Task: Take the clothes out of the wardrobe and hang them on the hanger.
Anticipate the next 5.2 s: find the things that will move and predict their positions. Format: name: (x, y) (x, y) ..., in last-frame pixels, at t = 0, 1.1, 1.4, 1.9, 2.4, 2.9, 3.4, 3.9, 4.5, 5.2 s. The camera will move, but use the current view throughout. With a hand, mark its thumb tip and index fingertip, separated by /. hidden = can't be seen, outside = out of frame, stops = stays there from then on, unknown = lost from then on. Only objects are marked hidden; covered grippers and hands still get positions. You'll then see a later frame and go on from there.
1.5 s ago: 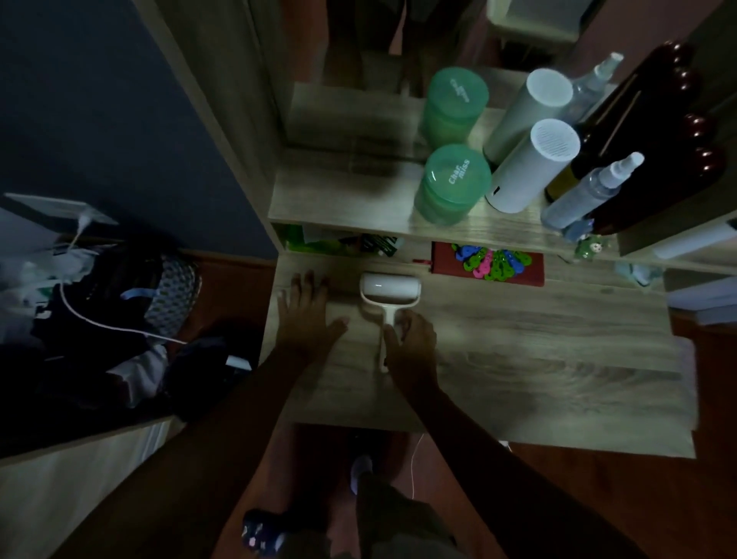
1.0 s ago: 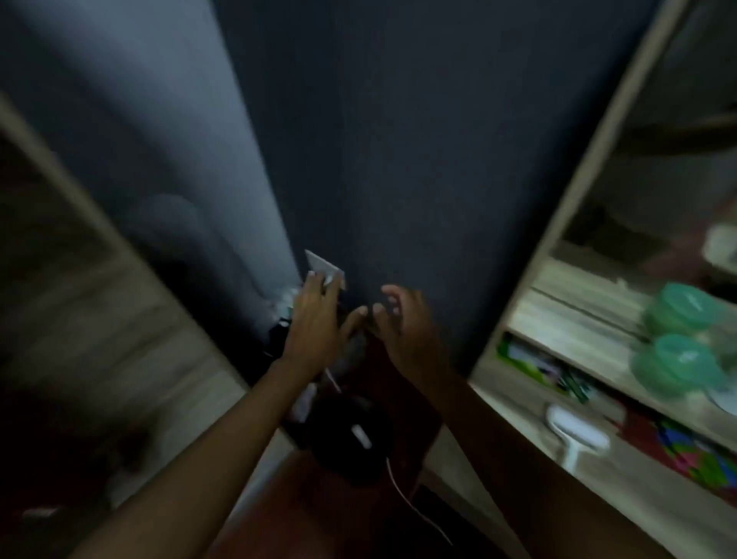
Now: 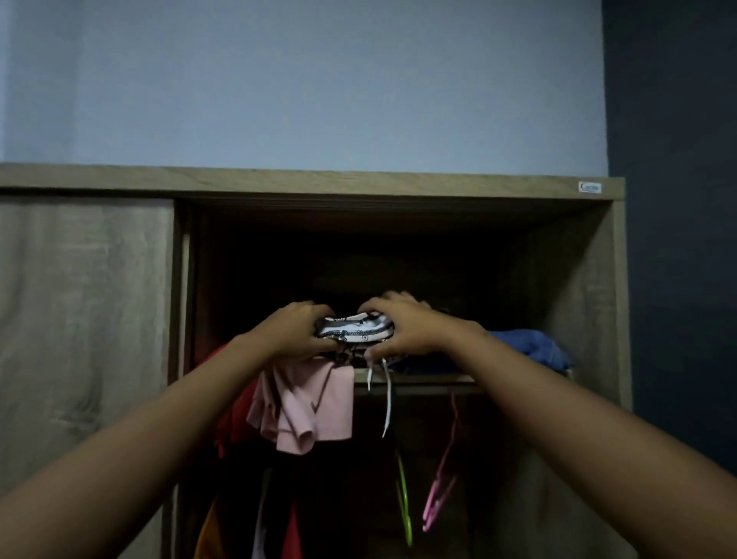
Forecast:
black and white patterned shorts: (357, 330) (423, 290) (483, 287) (491, 310) (468, 317) (477, 323) stops
pink polo shirt: (305, 401) (305, 401) (305, 401) (305, 401) (305, 401) (319, 395) (318, 412) (314, 445) (312, 479) (342, 514)
left hand: (338, 345)/(331, 317) (389, 297)/(392, 269) (449, 293)/(454, 258) (472, 321)/(463, 311) (440, 315)/(428, 294) (320, 367)/(300, 349) (333, 420)/(323, 399) (325, 313)/(288, 350) (346, 433)/(352, 425) (300, 356)/(275, 365)
right hand: (367, 356)/(361, 311) (434, 290)/(424, 265) (505, 292)/(491, 270) (504, 281)/(482, 286) (479, 297)/(481, 290) (347, 315)/(360, 332) (333, 358)/(358, 339) (323, 402)/(316, 371) (322, 347)/(367, 302) (355, 396)/(362, 371)

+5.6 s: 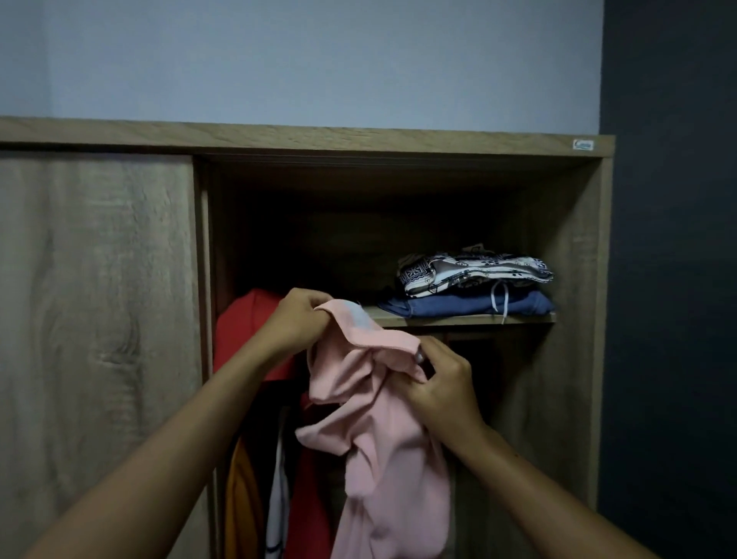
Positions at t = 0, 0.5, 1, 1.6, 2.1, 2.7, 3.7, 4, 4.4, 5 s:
pink polo shirt: (386, 444) (332, 484) (341, 478) (404, 483) (444, 509) (423, 538) (319, 524) (324, 530) outside outside
green plastic hanger: (415, 431) (415, 431) (415, 431) hidden hidden hidden (402, 422) (402, 423) (423, 460) (453, 467)
left hand: (333, 315)/(345, 321) (358, 334)/(342, 346) (364, 331)/(370, 352) (377, 298)/(388, 311) (397, 361)/(398, 312) (367, 394)/(370, 374) (333, 391)/(320, 418) (332, 398)/(316, 422) (349, 407)/(331, 435) (373, 400)/(353, 422)
right hand: (398, 364)/(406, 359) (396, 349)/(399, 367) (413, 347)/(412, 347) (392, 381)/(414, 349) (454, 370)/(438, 361) (471, 400)/(435, 387) (390, 398)/(400, 401) (389, 408)/(399, 413) (413, 498)/(426, 510) (458, 464)/(449, 488)

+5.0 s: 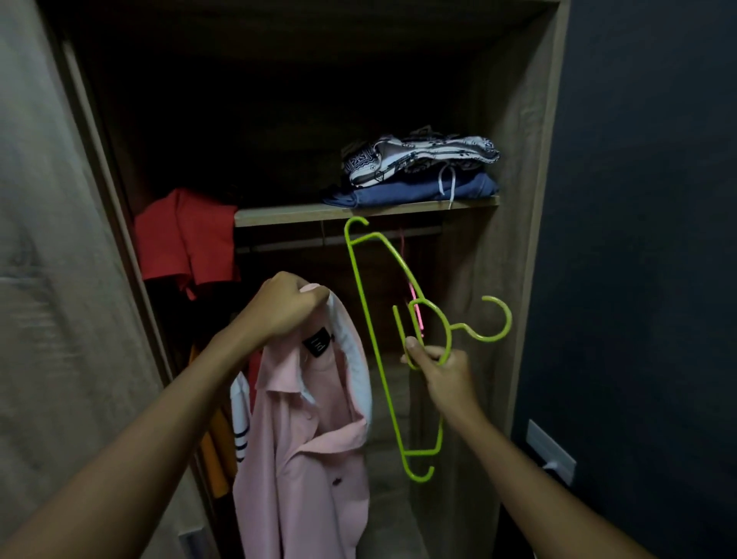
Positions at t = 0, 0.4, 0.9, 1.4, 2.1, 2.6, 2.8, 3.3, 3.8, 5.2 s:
pink polo shirt: (305, 449) (324, 432) (326, 379) (339, 365) (385, 374) (432, 374) (414, 366) (374, 377) (390, 357) (375, 362)
green plastic hanger: (405, 343) (439, 215) (345, 217) (368, 250) (401, 265) (389, 282) (382, 269) (362, 271) (369, 265) (342, 238)
left hand: (324, 289)/(306, 312) (354, 265)/(341, 280) (293, 225)/(306, 214) (215, 225)/(201, 227) (272, 254)/(269, 270) (310, 228)/(303, 257) (325, 235)/(312, 268) (320, 267)/(294, 301) (310, 257)/(311, 270) (278, 252)/(253, 215)
right hand: (409, 338)/(401, 358) (462, 240)/(408, 266) (378, 242)/(368, 249) (390, 272)/(407, 279) (420, 251)/(422, 249) (364, 177)/(381, 221) (364, 157)/(375, 193) (349, 176)/(358, 206) (346, 168)/(357, 202) (360, 262)/(359, 277)

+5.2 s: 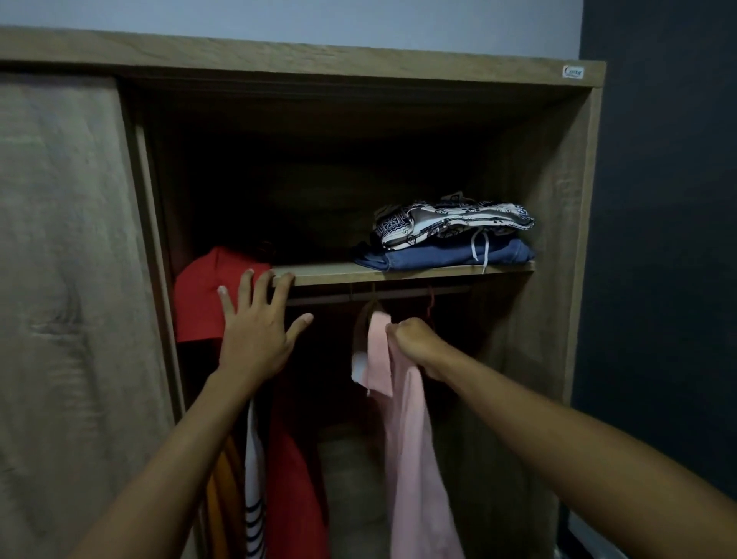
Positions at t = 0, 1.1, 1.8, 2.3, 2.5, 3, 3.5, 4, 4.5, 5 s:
pink polo shirt: (409, 449) (372, 436) (432, 469) stops
red polo shirt with white trim: (211, 290) (211, 290) (285, 308) (291, 369) (312, 359) (291, 386) (262, 367) (279, 374) (357, 431) (418, 452)
green plastic hanger: (373, 302) (361, 313) hidden hidden hidden hidden hidden hidden hidden hidden
left hand: (307, 314)/(287, 276) (274, 328)/(249, 257) (302, 355)/(331, 335) (261, 338)/(272, 318) (260, 255)/(209, 234) (290, 260)/(265, 267) (261, 267)/(273, 262) (249, 252)/(264, 256) (286, 249)/(279, 249) (371, 293)/(364, 296)
right hand: (389, 324)/(386, 339) (354, 337)/(363, 349) (263, 251)/(302, 222) (302, 295)/(302, 283) (316, 322)/(312, 303) (307, 353)/(314, 338) (380, 260)/(372, 227) (365, 293)/(362, 250) (370, 248)/(401, 258) (402, 274)/(425, 276)

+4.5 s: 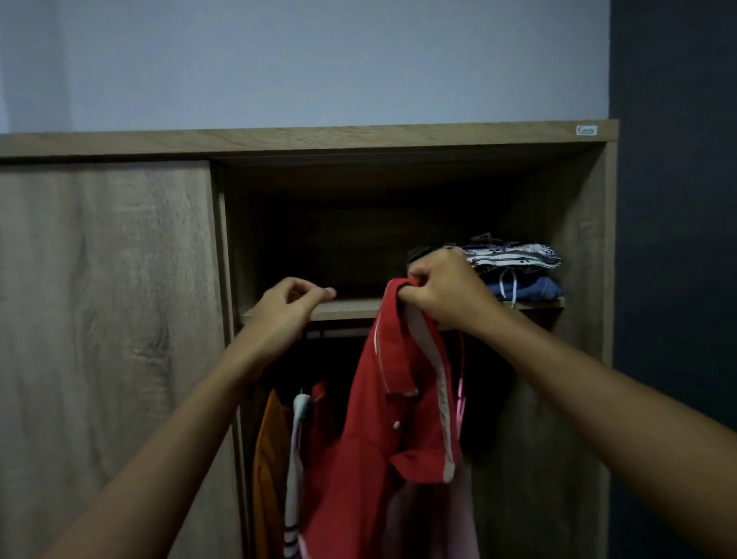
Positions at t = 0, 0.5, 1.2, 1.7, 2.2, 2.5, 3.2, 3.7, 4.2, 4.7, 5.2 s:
red polo shirt with white trim: (386, 432) (432, 452) (418, 459) (405, 450) (407, 478) (408, 495) (466, 457) (449, 405) (459, 419) (484, 465) (489, 508)
pink plastic hanger: (461, 398) (461, 398) (461, 398) (493, 362) (511, 399) (556, 450) (572, 247) (515, 262) (520, 291) (516, 343) (499, 406)
left hand: (330, 288)/(324, 288) (402, 326)/(395, 329) (415, 331)/(408, 347) (393, 339)/(387, 353) (400, 351)/(392, 366) (410, 355)/(402, 370) (456, 260)/(449, 281) (372, 217)/(382, 221) (338, 238)/(329, 230) (398, 294)/(396, 317) (436, 316)/(430, 343)
right hand: (401, 286)/(428, 296) (429, 309)/(449, 311) (473, 391)/(484, 393) (447, 390)/(459, 388) (477, 459)/(485, 456) (503, 462)/(500, 464) (586, 224)/(552, 262) (492, 270)/(500, 295) (491, 287)/(521, 314) (467, 311)/(476, 304) (464, 301)/(485, 319)

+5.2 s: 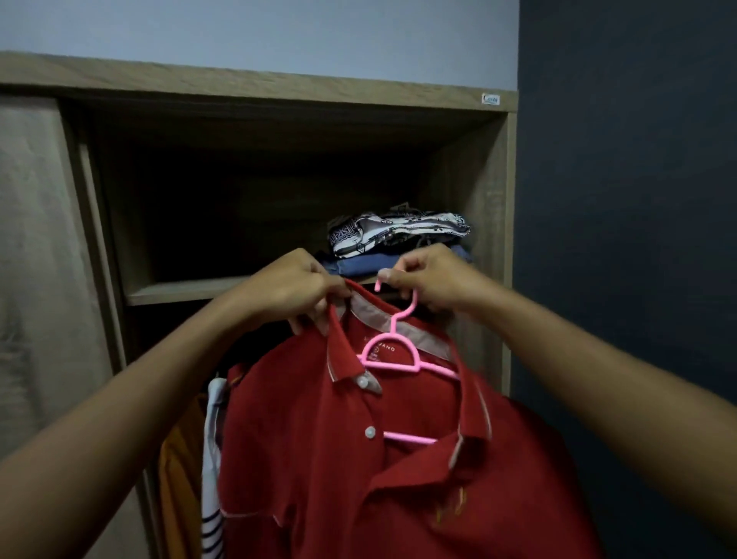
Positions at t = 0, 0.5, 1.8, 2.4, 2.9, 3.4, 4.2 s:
pink polo shirt: hidden hidden (349, 461) (327, 459) (352, 475) (356, 464) (356, 464)
red polo shirt with white trim: (397, 467) (390, 470) (514, 493) (418, 442) (410, 428) (414, 411) (414, 411)
green plastic hanger: hidden hidden (324, 335) (324, 325) (336, 320) (341, 321) hidden
pink plastic hanger: (391, 369) (384, 347) (442, 383) (403, 329) (395, 319) (397, 317) hidden
wooden sliding wardrobe door: (48, 311) (48, 311) (48, 311) (48, 311) (48, 311) (48, 311) (4, 503)
left hand: (348, 286)/(342, 314) (363, 327)/(324, 355) (381, 390)/(369, 377) (345, 391)/(336, 371) (354, 381)/(347, 361) (325, 387)/(299, 360) (72, 530)/(21, 510)
right hand: (377, 269)/(397, 286) (361, 243)/(373, 257) (475, 365)/(495, 378) (415, 349)/(412, 359) (388, 351)/(390, 359) (356, 388)/(355, 375) outside

